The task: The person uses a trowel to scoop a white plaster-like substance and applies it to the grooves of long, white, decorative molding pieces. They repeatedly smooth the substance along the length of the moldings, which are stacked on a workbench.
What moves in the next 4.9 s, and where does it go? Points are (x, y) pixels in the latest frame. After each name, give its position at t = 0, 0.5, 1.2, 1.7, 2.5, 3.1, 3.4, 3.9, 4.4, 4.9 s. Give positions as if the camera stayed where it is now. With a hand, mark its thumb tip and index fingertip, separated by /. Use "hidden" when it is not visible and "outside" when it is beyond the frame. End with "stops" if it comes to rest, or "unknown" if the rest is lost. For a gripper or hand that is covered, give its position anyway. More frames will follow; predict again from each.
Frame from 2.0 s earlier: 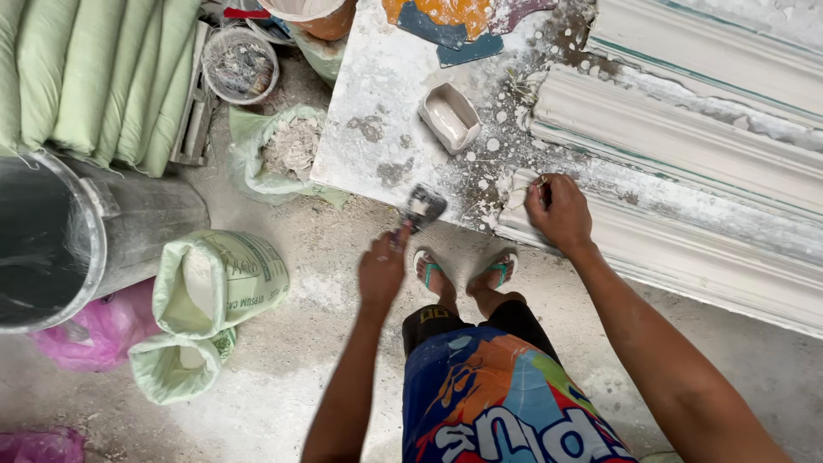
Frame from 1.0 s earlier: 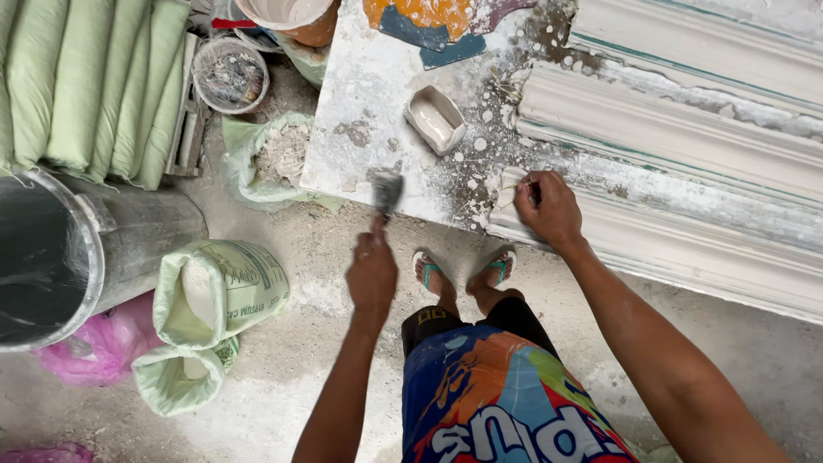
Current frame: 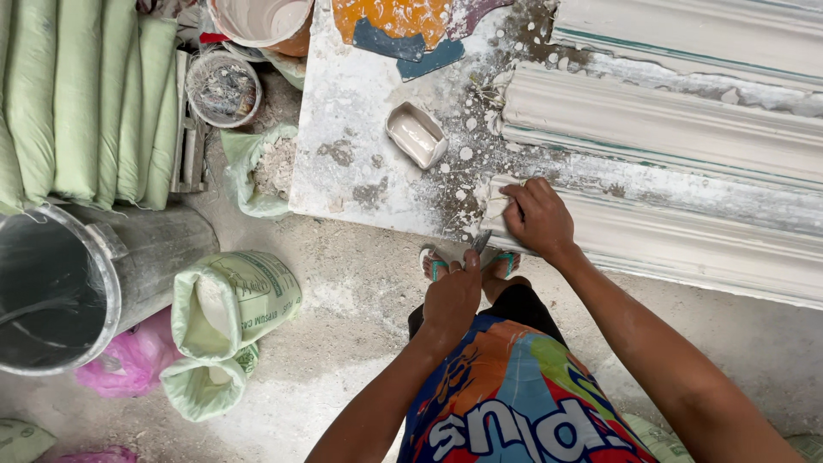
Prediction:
metal putty knife with purple handle: (478, 247) (474, 224) (481, 222) (478, 225) (476, 211) (462, 243) (453, 230) (456, 223) (569, 199) (652, 229)
left hand: (472, 279)/(468, 252) (476, 220)/(471, 250) (467, 252)/(467, 241) (457, 265)/(461, 240) (470, 229)/(469, 205) (492, 221)/(482, 208) (475, 215)/(469, 203) (485, 216)/(477, 207) (586, 213)/(571, 210) (629, 256)/(635, 219)
right hand: (514, 199)/(504, 191) (506, 201)/(504, 195) (505, 197)/(511, 198) (501, 202)/(511, 208) (510, 203)/(520, 216) (510, 202)/(521, 217) (508, 203)/(521, 217) (509, 207)/(521, 221) (607, 254)/(601, 204) (674, 245)/(655, 221)

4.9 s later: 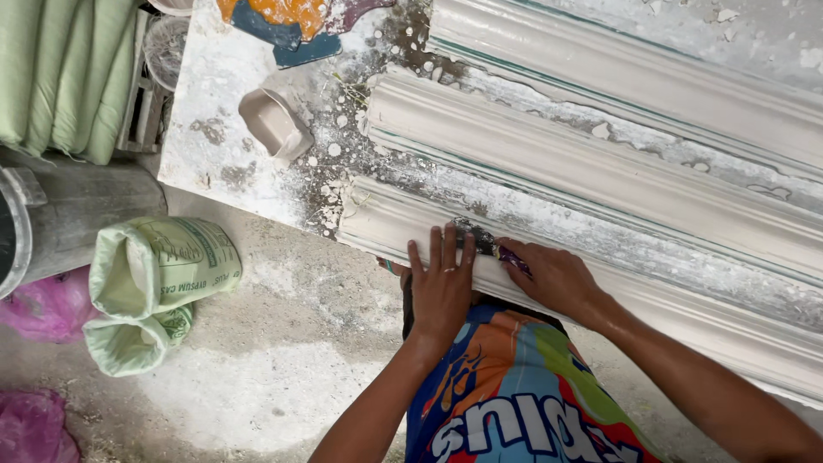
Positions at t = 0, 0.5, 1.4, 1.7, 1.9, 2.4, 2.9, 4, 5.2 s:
metal putty knife with purple handle: (492, 247) (454, 228) (414, 211) (409, 214) (388, 205) (436, 219) (433, 230) (480, 232) (567, 259)
left hand: (465, 270)/(470, 234) (428, 236)/(433, 225) (388, 210)/(393, 206) (379, 213)/(384, 210) (359, 204)/(365, 199) (422, 236)/(389, 200) (420, 244)/(431, 229) (459, 228)/(473, 227) (554, 261)/(571, 253)
right hand: (507, 266)/(499, 239) (474, 244)/(463, 225) (430, 227)/(421, 211) (426, 228)/(416, 210) (407, 218)/(396, 202) (449, 246)/(455, 220) (559, 307)/(571, 279) (609, 315)/(696, 337) (584, 296)/(598, 280)

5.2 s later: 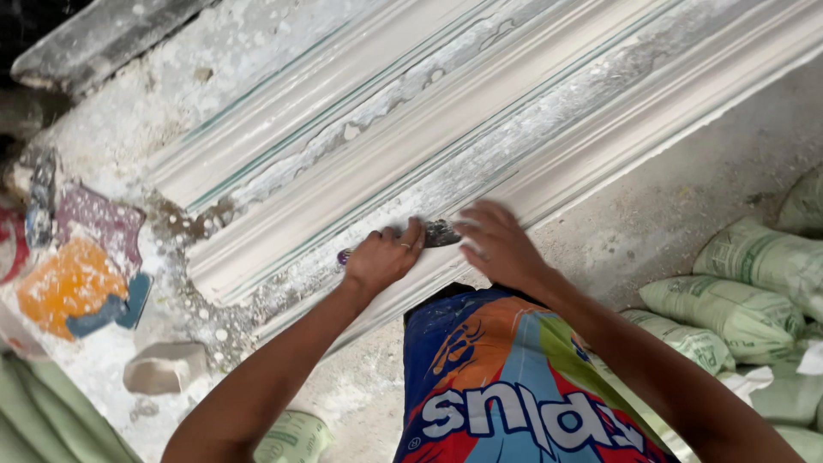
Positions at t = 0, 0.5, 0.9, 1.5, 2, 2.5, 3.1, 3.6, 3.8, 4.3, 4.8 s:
metal putty knife with purple handle: (422, 237) (545, 152) (697, 56) outside outside outside outside outside outside outside outside
left hand: (414, 249)/(420, 229) (526, 159)/(535, 144) (675, 64)/(675, 42) outside outside outside outside outside outside outside outside
right hand: (460, 246)/(453, 228) (609, 158)/(672, 125) (651, 164)/(678, 122) outside outside outside outside outside outside outside outside

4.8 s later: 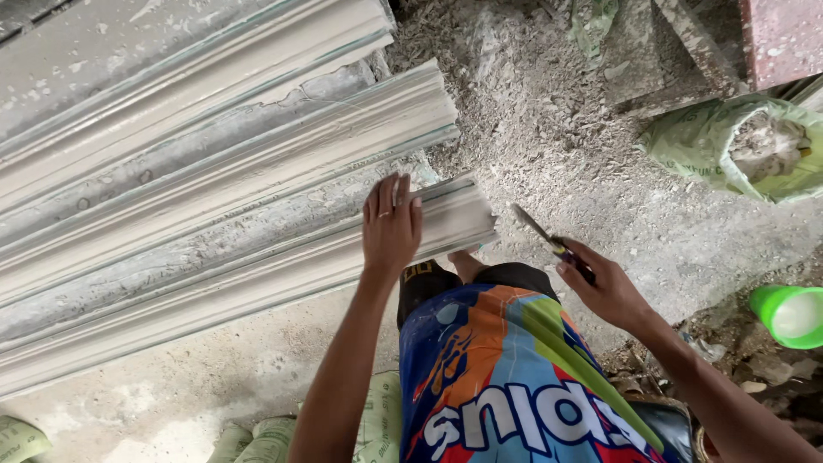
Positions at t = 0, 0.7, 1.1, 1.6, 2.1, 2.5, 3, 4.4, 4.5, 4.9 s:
metal putty knife with purple handle: (550, 240) (529, 259) (525, 252) (530, 233) (538, 220) (542, 216) (536, 194) (473, 99) (484, 98) (499, 89)
left hand: (414, 199)/(406, 175) (419, 204)/(415, 181) (422, 207)/(420, 183) (420, 207)/(417, 184) (417, 205)/(414, 181) (417, 202)/(412, 178) (399, 185)/(392, 161) (353, 102)/(343, 78) stops
right hand: (560, 267)/(557, 238) (536, 275)/(531, 253) (529, 270)/(525, 247) (536, 252)/(531, 232) (546, 237)/(539, 220) (550, 233)/(544, 216) (541, 210)/(537, 197) (476, 117)/(472, 104) (486, 115)/(483, 100) (507, 106)/(503, 106)

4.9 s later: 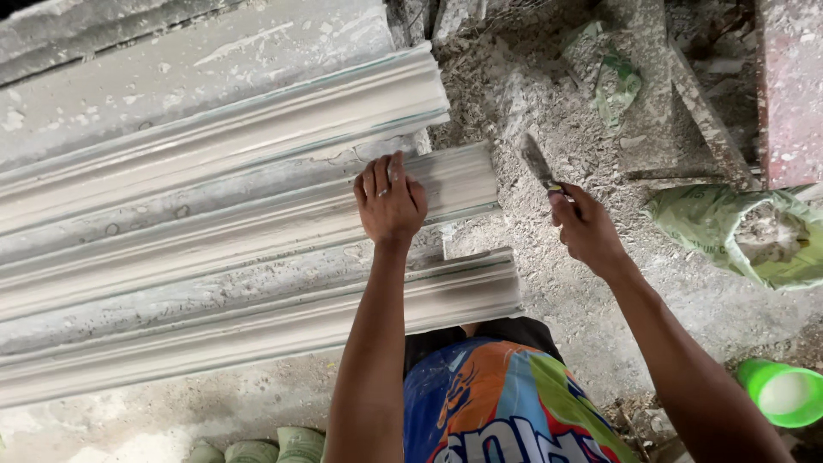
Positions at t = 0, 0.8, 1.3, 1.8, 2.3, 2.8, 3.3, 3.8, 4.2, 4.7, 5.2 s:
metal putty knife with purple handle: (547, 179) (566, 240) (440, 333) (340, 365) (320, 358) (332, 358) (375, 343) (409, 341) (376, 346) (428, 334) (486, 324)
left hand: (407, 178)/(401, 153) (415, 175)/(399, 150) (442, 364)/(453, 364) (323, 394)/(330, 364) (303, 389)/(314, 379) (320, 389)/(331, 379) (361, 376)/(370, 365) (403, 369)/(410, 357) (360, 375)/(370, 365) (411, 363)/(423, 352) (469, 351)/(483, 340)
right hand: (554, 197)/(547, 193) (572, 259)/(565, 244) (476, 375)/(466, 332) (485, 331)/(532, 304) (521, 308)/(519, 301) (481, 331)/(475, 324) (422, 348)/(411, 344) (466, 341)/(455, 330) (499, 339)/(484, 328) (544, 318)/(519, 316) (561, 305)/(536, 299)

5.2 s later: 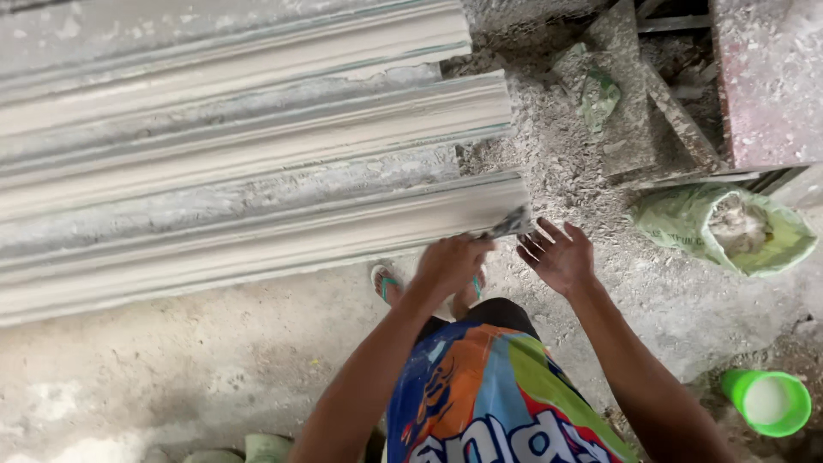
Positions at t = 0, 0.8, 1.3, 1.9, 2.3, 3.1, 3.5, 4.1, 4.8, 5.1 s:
metal putty knife with purple handle: (499, 230) (376, 283) (369, 256) (308, 260) (224, 274) (32, 305) outside outside outside outside
left hand: (482, 255)/(494, 249) (406, 297)/(370, 288) (424, 272)/(384, 264) (361, 282)/(329, 276) (274, 296)/(242, 290) (54, 335)/(37, 317) outside outside outside outside
right hand: (566, 225)/(542, 223) (495, 199)/(490, 188) (364, 259)/(391, 249) (301, 266)/(331, 258) (221, 276)/(252, 266) (51, 295)/(76, 292) outside outside outside outside

